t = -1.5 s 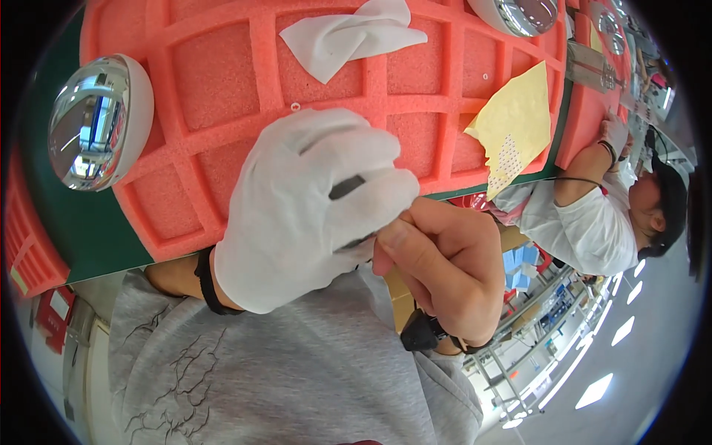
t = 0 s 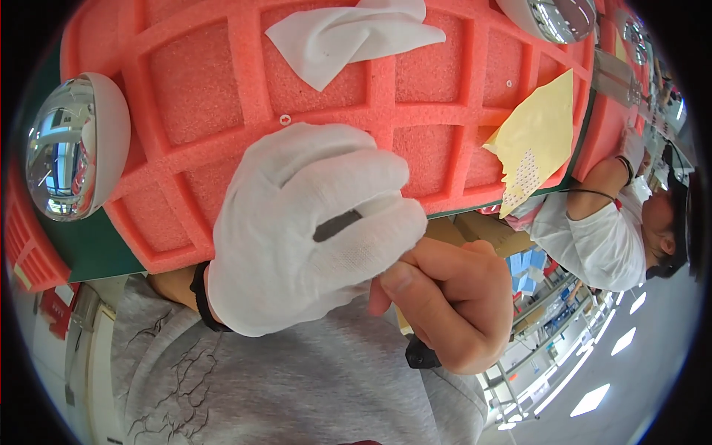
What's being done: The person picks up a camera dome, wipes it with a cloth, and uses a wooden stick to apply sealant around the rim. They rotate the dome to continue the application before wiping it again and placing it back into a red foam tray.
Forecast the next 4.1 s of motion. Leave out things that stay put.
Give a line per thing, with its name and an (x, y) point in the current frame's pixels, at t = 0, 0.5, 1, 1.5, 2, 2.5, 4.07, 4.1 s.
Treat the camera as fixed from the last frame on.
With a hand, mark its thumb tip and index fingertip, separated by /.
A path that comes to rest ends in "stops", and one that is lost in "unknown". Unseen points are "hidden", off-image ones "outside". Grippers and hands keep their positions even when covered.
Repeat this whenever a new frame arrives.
white and mirrored camera dome: (339, 228) (346, 221) (343, 213) (343, 215) (340, 223) stops
thin wooden stick: hidden (431, 319) (440, 310) (447, 309) (420, 309) (429, 323) (428, 314) (427, 312)
left hand: (361, 266)/(414, 211) (371, 236)/(400, 172) (372, 239)/(402, 170) (372, 229)/(399, 167) (371, 224)/(394, 163) (362, 233)/(398, 190) (370, 225)/(388, 170) (371, 226)/(389, 169)
right hand: (386, 281)/(384, 298) (516, 292)/(499, 282) (495, 424)/(505, 384) (398, 291)/(419, 260) (388, 274)/(400, 254) (395, 262)/(392, 241) (391, 251)/(392, 238) (392, 248)/(392, 236)

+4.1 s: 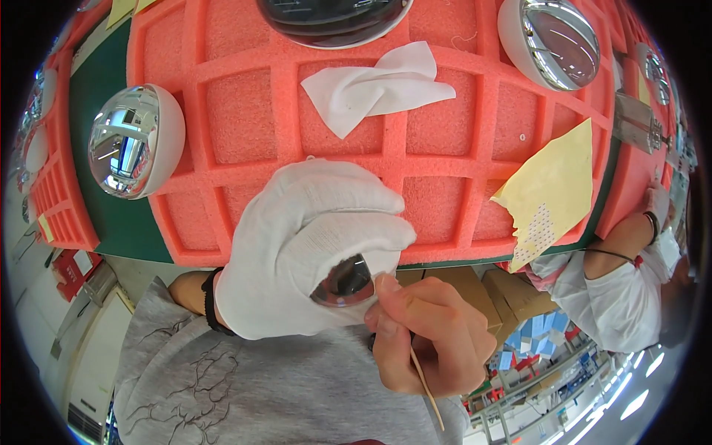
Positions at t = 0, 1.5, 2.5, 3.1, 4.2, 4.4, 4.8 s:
white and mirrored camera dome: (347, 265) (351, 271) (346, 258) (349, 259) (349, 249) (352, 252) (359, 248)
thin wooden stick: (413, 356) (415, 372) (415, 355) (416, 364) (434, 350) (423, 351) (444, 315)
left hand: (378, 273)/(393, 225) (377, 276)/(395, 227) (381, 280)/(390, 225) (379, 278)/(390, 222) (378, 282)/(396, 222) (381, 279)/(394, 217) (385, 272)/(388, 192)
right hand: (392, 295)/(390, 283) (392, 305)/(391, 300) (398, 290)/(387, 273) (399, 295)/(390, 277) (385, 292)/(386, 271) (386, 289)/(382, 271) (409, 262)/(419, 251)

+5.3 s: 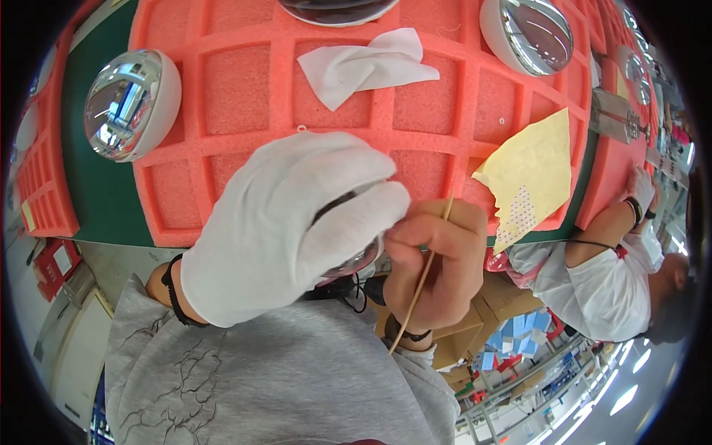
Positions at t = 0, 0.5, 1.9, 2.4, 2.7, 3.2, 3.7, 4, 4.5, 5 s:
white and mirrored camera dome: (347, 228) (329, 206) (332, 230) (331, 230) (334, 233) (331, 231) (331, 232) (329, 234) (326, 227) (331, 233)
thin wooden stick: (423, 280) (453, 259) (399, 335) (389, 341) (395, 340) (393, 340) (392, 340) (396, 338) (400, 328) (391, 348)
left hand: (353, 240)/(400, 195) (344, 253)/(344, 129) (364, 292)/(384, 202) (365, 278)/(389, 228) (367, 278)/(388, 238) (359, 280)/(382, 244) (357, 281)/(382, 244) (363, 275)/(383, 237) (363, 269)/(385, 230) (357, 274)/(388, 237)
right hand: (367, 224)/(402, 217) (410, 232)/(432, 203) (372, 299)/(387, 281) (350, 288)/(371, 280) (349, 285)/(371, 270) (358, 300)/(378, 274) (352, 293)/(373, 259) (369, 294)/(383, 282) (378, 273)/(386, 255) (369, 279)/(375, 268)

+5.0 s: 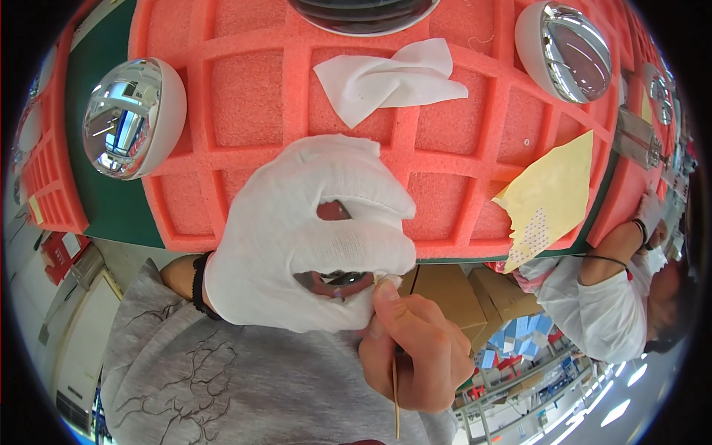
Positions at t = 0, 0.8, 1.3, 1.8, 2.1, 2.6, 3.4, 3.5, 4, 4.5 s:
white and mirrored camera dome: (343, 250) (345, 253) (341, 252) (338, 248) (341, 254) (346, 250) (354, 237) (350, 241) (355, 236) (351, 231)
thin wooden stick: (394, 365) (403, 355) (413, 358) (402, 342) (402, 361) (413, 355) (424, 278) (425, 281) (416, 284) (396, 306)
left hand: (367, 289)/(399, 262) (365, 285)/(401, 264) (368, 283)/(399, 254) (359, 287)/(397, 254) (363, 285)/(398, 253) (373, 275)/(398, 233) (360, 260)/(382, 196) (359, 263)/(379, 194) (350, 243)/(359, 171) (344, 250)/(348, 184)
right hand: (378, 296)/(385, 290) (390, 295)/(391, 285) (391, 303)/(391, 288) (384, 291)/(387, 273) (388, 302)/(388, 288) (378, 300)/(382, 285) (334, 284)/(398, 200) (333, 291)/(401, 206) (336, 290)/(415, 224) (345, 272)/(378, 264)

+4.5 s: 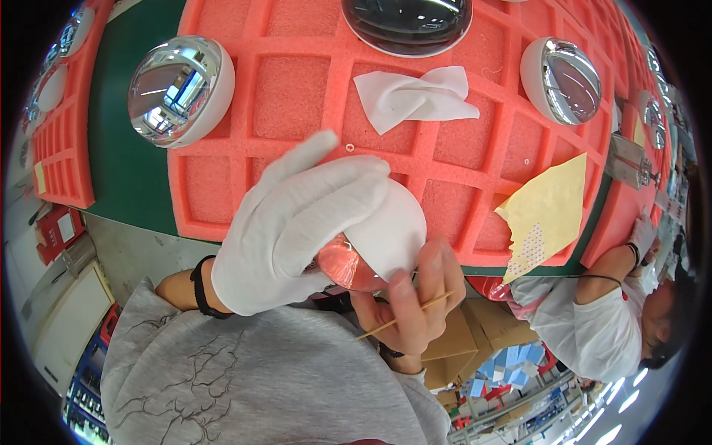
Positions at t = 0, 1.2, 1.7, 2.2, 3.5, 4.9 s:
white and mirrored camera dome: (372, 236) (391, 220) (366, 219) (378, 225) (372, 226) (459, 237)
thin wooden stick: (403, 317) (437, 292) (524, 294) (582, 167) (574, 154) (574, 154)
white wiping cloth: (414, 97) (414, 97) (414, 97) (414, 97) (629, 200) (646, 174)
left hand: (360, 257)/(381, 185) (375, 239)/(403, 160) (364, 249)/(384, 158) (378, 260)/(412, 160) (375, 260)/(408, 168) (446, 253)/(488, 191)
right hand: (357, 280)/(397, 266) (387, 268)/(450, 210) (550, 235)/(578, 211) (593, 190)/(604, 159) (652, 226)/(644, 198) (650, 191)/(660, 173)

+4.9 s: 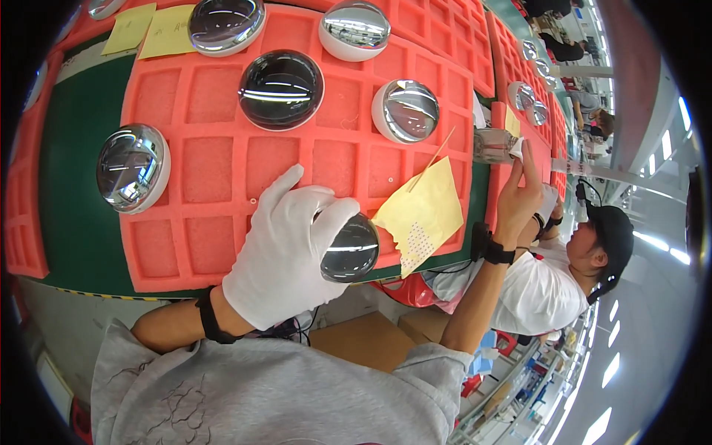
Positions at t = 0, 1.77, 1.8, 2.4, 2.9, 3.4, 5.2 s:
white and mirrored camera dome: (346, 247) (351, 241) (351, 241) (354, 242) (353, 244) (354, 244) (324, 249)
white wiping cloth: (517, 149) (522, 159) (521, 158) (519, 157) (521, 159) (522, 158) (524, 204)
left hand: (343, 263)/(355, 207) (351, 263)/(355, 199) (352, 263)/(355, 199) (352, 262)/(355, 199) (351, 264)/(354, 201) (349, 266)/(357, 201) (301, 228)/(320, 195)
right hand: (525, 161)/(532, 142) (528, 160)/(524, 158) (529, 161)/(524, 159) (529, 162)/(526, 159) (532, 162)/(525, 161) (530, 160)/(524, 158) (525, 210)/(524, 187)

